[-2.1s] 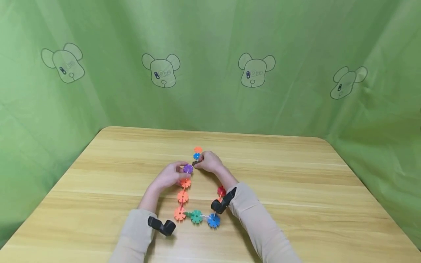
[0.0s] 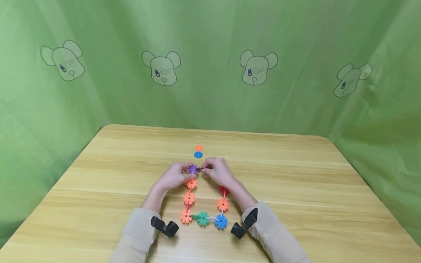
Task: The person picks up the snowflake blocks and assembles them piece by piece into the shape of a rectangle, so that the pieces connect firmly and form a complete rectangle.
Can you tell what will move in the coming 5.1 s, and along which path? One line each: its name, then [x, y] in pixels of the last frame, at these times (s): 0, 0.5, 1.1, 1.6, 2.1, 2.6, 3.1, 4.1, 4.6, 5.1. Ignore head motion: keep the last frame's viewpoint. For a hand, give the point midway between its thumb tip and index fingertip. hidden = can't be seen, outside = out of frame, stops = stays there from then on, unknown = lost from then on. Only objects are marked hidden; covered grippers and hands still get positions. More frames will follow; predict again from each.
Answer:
blue snowflake block: [199, 155] [199, 155] [199, 155] [199, 155] [198, 155] [202, 156] [208, 161] [205, 169] stops
right hand: [212, 169] [212, 170] [215, 162] [213, 152] [207, 154] [211, 157] [217, 160] [215, 167] stops

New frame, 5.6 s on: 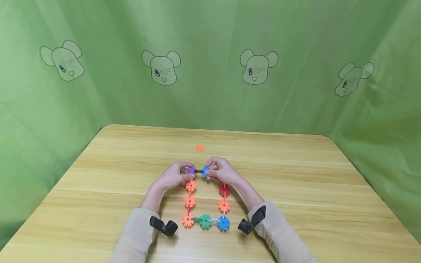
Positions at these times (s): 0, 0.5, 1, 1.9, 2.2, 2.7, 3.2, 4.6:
brown snowflake block: [199, 171] [198, 171] [195, 171] [190, 170] stops
blue snowflake block: [206, 172] [205, 171] [202, 171] [197, 172] stops
orange snowflake block: [199, 148] [199, 148] [199, 148] [199, 148] [199, 148] [199, 148] [199, 148] [213, 161]
right hand: [216, 170] [214, 169] [215, 169] [217, 153] [216, 146] [211, 146] [209, 148] [225, 158]

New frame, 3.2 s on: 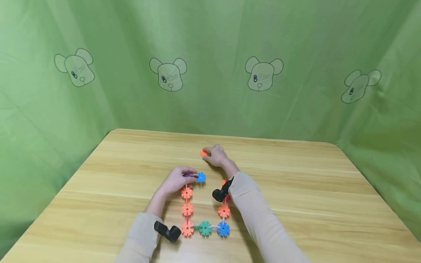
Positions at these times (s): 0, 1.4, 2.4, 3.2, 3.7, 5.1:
orange snowflake block: [204, 153] [218, 166] [211, 177] stops
right hand: [213, 153] [230, 163] [224, 176] [223, 176] [223, 178] [235, 174]

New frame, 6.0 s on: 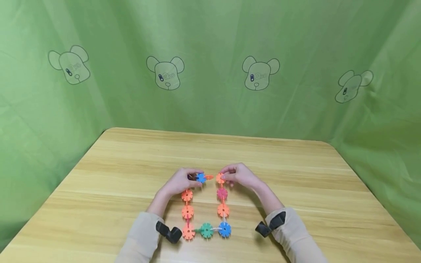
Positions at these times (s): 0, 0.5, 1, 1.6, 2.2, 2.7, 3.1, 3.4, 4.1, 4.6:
multicolored snowflake block frame: [207, 230] [206, 231] [205, 231] [205, 231] [207, 229] [215, 215] [215, 208] [220, 202] [233, 191] [235, 180]
brown snowflake block: [194, 176] [195, 177] [196, 177] [196, 177] [195, 176] [190, 170] [187, 167] [186, 166] hidden hidden
blue snowflake block: [201, 178] [202, 177] [203, 178] [203, 177] [203, 177] [197, 168] [194, 165] [192, 164] [193, 169] [193, 172]
orange snowflake block: [209, 177] [210, 177] [211, 177] [211, 177] [210, 176] [204, 166] [201, 162] [199, 161] [197, 163] [194, 165]
left hand: [213, 177] [215, 177] [215, 177] [216, 177] [214, 176] [208, 168] [204, 164] [202, 164] [206, 167] [206, 171]
right hand: [231, 176] [230, 175] [229, 175] [228, 175] [232, 176] [235, 189] [234, 186] [235, 182] [244, 173] [245, 164]

